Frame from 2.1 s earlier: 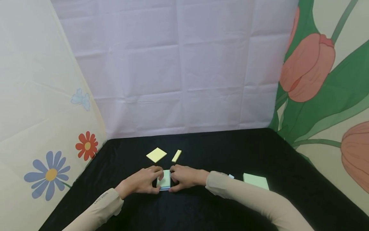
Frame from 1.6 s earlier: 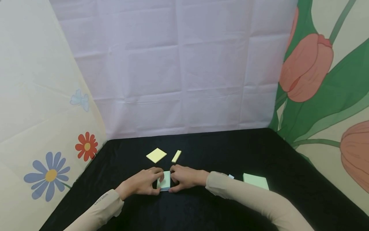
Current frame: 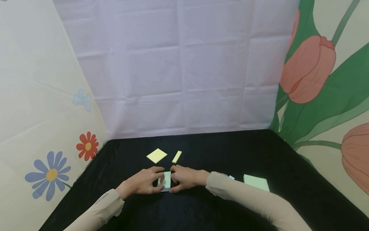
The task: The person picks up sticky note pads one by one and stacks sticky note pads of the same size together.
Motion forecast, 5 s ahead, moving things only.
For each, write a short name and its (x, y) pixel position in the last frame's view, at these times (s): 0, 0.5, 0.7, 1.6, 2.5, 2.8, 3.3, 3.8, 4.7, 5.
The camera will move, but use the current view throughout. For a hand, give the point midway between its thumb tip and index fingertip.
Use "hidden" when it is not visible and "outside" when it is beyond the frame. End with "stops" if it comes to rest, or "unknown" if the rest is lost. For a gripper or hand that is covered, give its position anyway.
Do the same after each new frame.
left hand: (170, 186) (171, 183) (171, 181) (172, 172) (178, 165) (179, 165) (180, 165) (180, 165) (183, 163) (182, 162)
right hand: (182, 189) (184, 188) (186, 187) (188, 184) (194, 181) (195, 180) (201, 182) (206, 182) (217, 185) (218, 186)

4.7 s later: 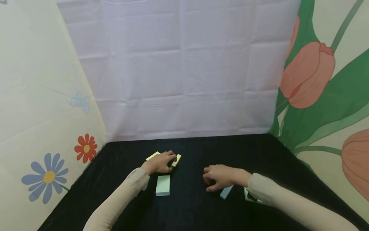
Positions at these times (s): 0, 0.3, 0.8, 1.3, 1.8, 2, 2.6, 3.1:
right hand: (216, 189) (217, 190) (220, 191) (223, 191) (225, 193) (225, 193) (226, 190) (227, 190)

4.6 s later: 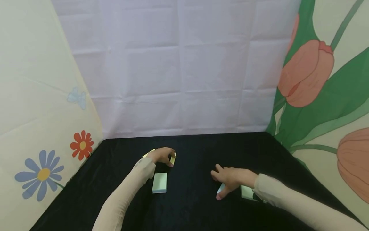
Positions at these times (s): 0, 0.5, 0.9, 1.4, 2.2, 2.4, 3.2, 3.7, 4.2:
right hand: (223, 189) (226, 192) (230, 195) stops

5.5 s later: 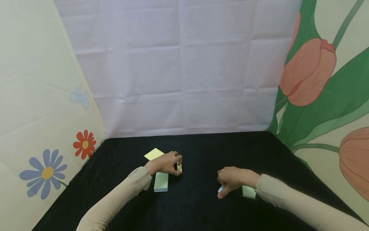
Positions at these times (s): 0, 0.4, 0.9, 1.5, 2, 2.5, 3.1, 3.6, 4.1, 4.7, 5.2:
narrow yellow sticky note pad: (179, 167) (181, 169) (183, 172) (185, 176) (184, 179) stops
left hand: (188, 170) (189, 173) (191, 175) (193, 180) (193, 183) (193, 185) stops

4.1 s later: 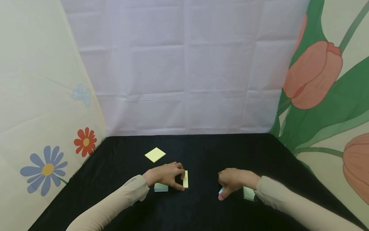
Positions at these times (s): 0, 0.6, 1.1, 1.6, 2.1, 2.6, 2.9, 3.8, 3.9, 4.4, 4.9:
narrow blue sticky note pad: (221, 191) (221, 191) (222, 190) (224, 190) (226, 186) (225, 184) (225, 183) (221, 179) (220, 178) (214, 177) (212, 177)
right hand: (232, 195) (232, 194) (232, 194) (233, 192) (232, 190) (230, 187) (230, 187) (226, 183) (224, 182) (218, 180) (216, 181)

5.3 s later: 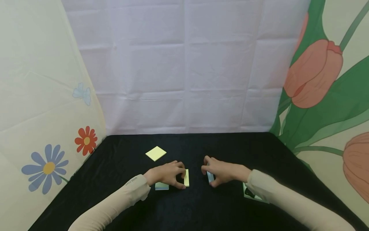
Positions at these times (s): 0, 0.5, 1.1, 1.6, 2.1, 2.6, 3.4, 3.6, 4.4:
narrow blue sticky note pad: (210, 177) (206, 177) (200, 178) (196, 179) (192, 178) (190, 178) stops
right hand: (215, 180) (211, 181) (204, 181) (202, 181) (197, 180) (194, 180) (193, 181) (192, 181) (189, 177)

